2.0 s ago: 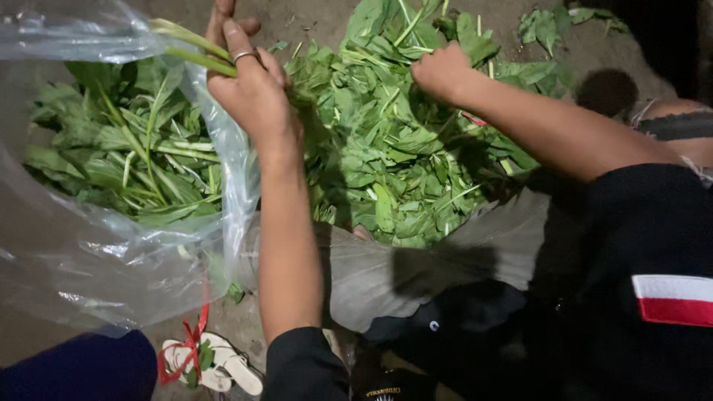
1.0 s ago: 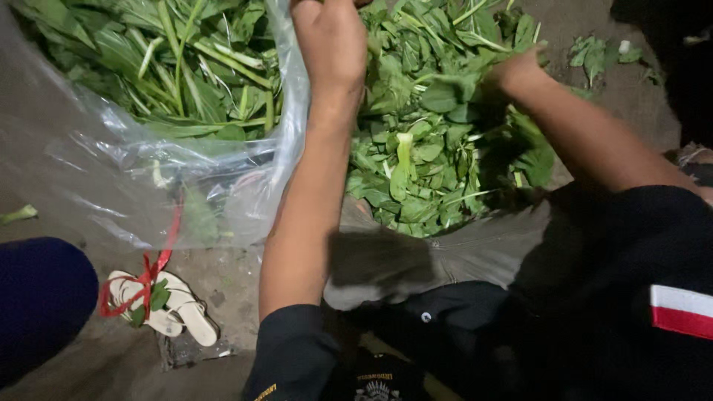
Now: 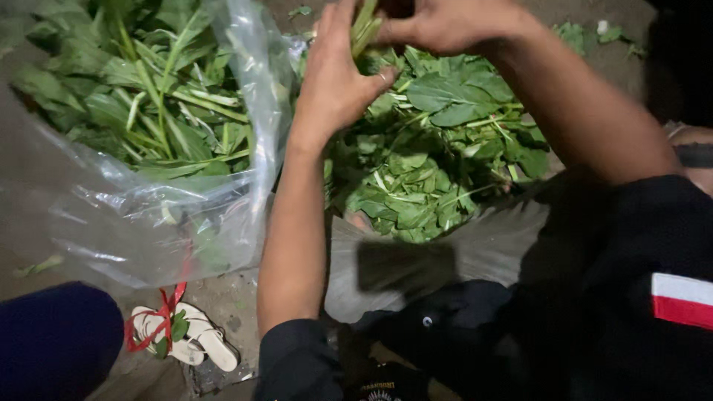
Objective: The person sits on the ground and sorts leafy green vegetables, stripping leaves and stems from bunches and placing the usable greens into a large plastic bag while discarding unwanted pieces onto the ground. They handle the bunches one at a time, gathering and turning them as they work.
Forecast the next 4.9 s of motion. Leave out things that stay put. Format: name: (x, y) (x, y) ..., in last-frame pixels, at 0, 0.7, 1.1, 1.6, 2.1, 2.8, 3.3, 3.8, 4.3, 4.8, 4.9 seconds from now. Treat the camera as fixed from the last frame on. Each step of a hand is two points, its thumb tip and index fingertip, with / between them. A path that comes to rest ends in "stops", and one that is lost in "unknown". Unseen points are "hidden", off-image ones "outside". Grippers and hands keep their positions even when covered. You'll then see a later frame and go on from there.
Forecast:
bunch of long-stemmed leafy greens: (362, 33) (298, 13) (351, 74) (336, 66) (339, 68) (303, 29) (281, 47) (302, 39) (304, 36) (299, 25) (299, 24)
left hand: (389, 64)/outside outside/(326, 10) (316, 3)/(344, 6) (267, 12)/outside (319, 1)/(324, 14) outside outside/(297, 13) outside/(308, 4) outside outside outside
right hand: (373, 39)/(368, 36) (449, 95)/(438, 78) unknown

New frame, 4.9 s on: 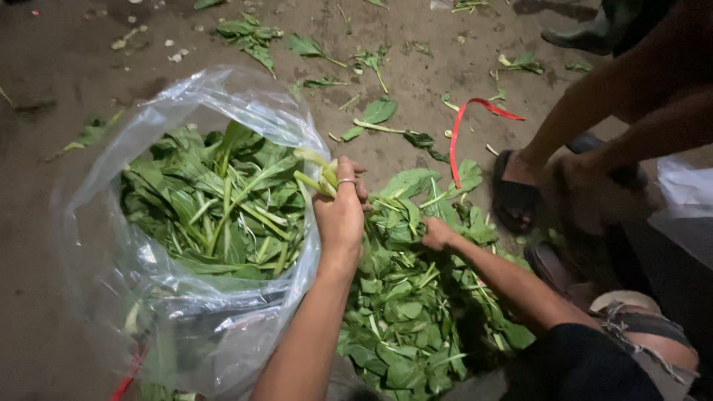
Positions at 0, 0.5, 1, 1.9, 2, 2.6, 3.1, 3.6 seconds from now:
bunch of long-stemmed leafy greens: (351, 195) (344, 191) (345, 202) (363, 183) (380, 183) (368, 186) (348, 191) (361, 196)
leafy stalk with dark folded leaves: hidden hidden (415, 274) (422, 177) (419, 185) (381, 187) hidden hidden
left hand: (343, 163)/(360, 174) (344, 160)/(358, 173) (348, 167)/(363, 178) (376, 155)/(382, 154) (393, 163)/(393, 161) (365, 154)/(358, 147) (368, 166)/(359, 183) (374, 170)/(366, 188)
right hand: (408, 244)/(407, 228) (451, 352)/(427, 324) (421, 299)/(428, 289) (412, 200)/(415, 175) (406, 207)/(410, 183) (416, 196)/(402, 187) (456, 298)/(433, 277) (442, 311)/(445, 309)

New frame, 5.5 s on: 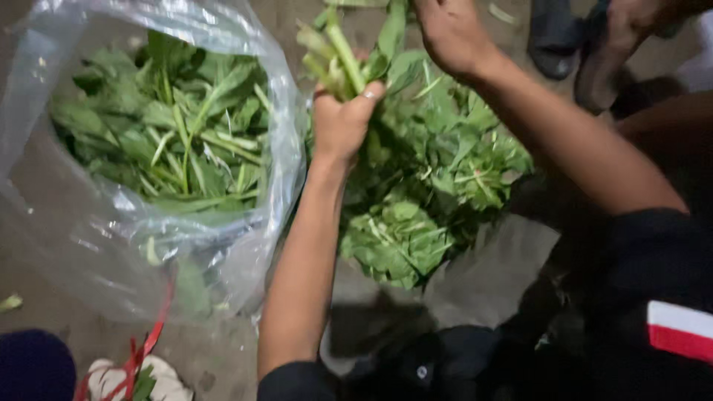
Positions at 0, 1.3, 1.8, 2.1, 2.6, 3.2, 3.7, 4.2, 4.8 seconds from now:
bunch of long-stemmed leafy greens: (362, 95) (352, 113) (329, 119) (327, 125) (324, 127) (332, 119) (354, 103) (339, 106) (330, 95)
left hand: (381, 83)/(368, 57) (355, 60)/(343, 67) (334, 62)/(317, 68) (320, 60)/(307, 72) (301, 70)/(285, 74) (336, 75)/(335, 74) (358, 68)/(353, 57) (328, 50)/(327, 56) (318, 35)/(315, 36)
right hand: outside/(404, 1) (433, 151)/(448, 145) (390, 281)/(368, 266) (428, 169)/(436, 160) (416, 170)/(415, 143) (419, 97)/(428, 84) (376, 112)/(365, 84) (471, 119)/(489, 108) (444, 101)/(446, 106)

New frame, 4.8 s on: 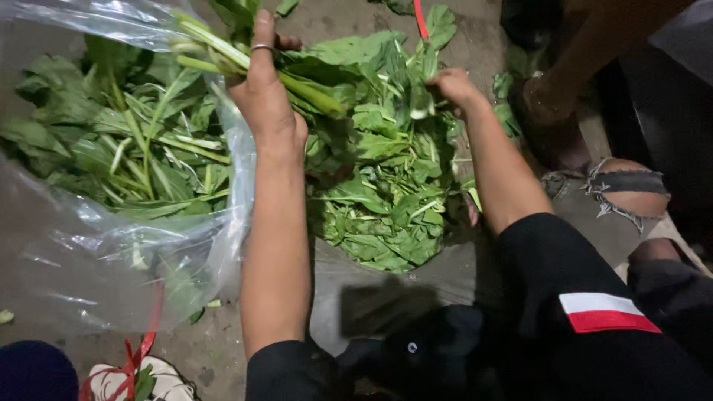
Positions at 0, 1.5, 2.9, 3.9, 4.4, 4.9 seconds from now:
bunch of long-stemmed leafy greens: (284, 84) (297, 82) outside (132, 154) stops
left hand: (264, 21)/(262, 22) (295, 45)/(275, 36) (239, 92)/(282, 75) (351, 78)/(350, 69) (376, 109)/(357, 84) (308, 72)/(309, 66)
right hand: (415, 79)/(418, 84) (346, 82)/(345, 77) outside outside (172, 130)/(74, 66) unknown

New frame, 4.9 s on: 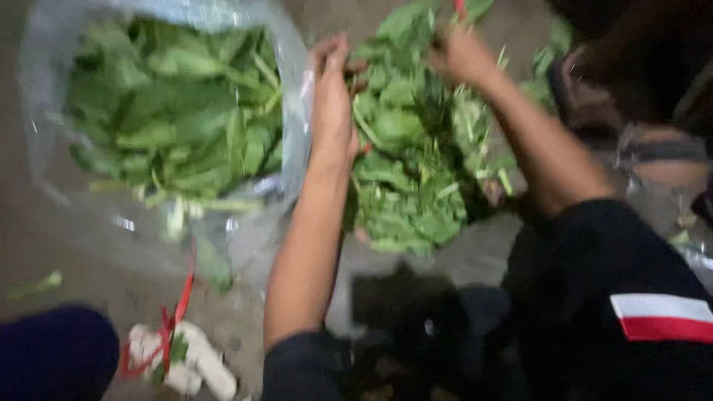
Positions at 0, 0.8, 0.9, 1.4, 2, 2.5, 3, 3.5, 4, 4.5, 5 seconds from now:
bunch of greens with thick pale base: hidden hidden hidden (437, 161) (423, 155) (411, 118) (427, 33) (363, 60) (310, 43) (351, 49) (324, 54)
broad green leaf sprig: hidden (402, 71) (413, 50) hidden hidden hidden hidden hidden hidden hidden hidden
left hand: (344, 44)/(345, 38) (347, 32)/(351, 24) (348, 31)/(351, 22) (344, 39)/(346, 33) (353, 41)/(357, 33) (358, 45)/(358, 39) (393, 39)/(388, 36) (366, 53)/(356, 41) (284, 25)/outside (316, 20)/(316, 9) (316, 28)/(307, 24)

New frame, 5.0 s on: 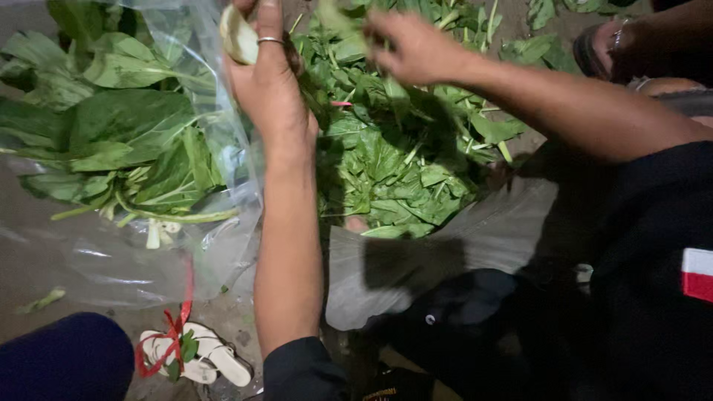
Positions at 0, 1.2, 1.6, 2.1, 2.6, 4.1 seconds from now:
bunch of greens with thick pale base: (267, 50) (290, 51) (359, 29) (331, 35) (312, 50) (366, 62)
left hand: (271, 8)/(262, 4) (305, 14)/(301, 11) (357, 20)/outside outside outside (312, 11)/(334, 6)
right hand: (370, 70)/(365, 60) (402, 94)/(401, 76) (368, 49)/(362, 15) (432, 85)/(431, 57) (419, 135)/(440, 87) (409, 24)/(379, 12)

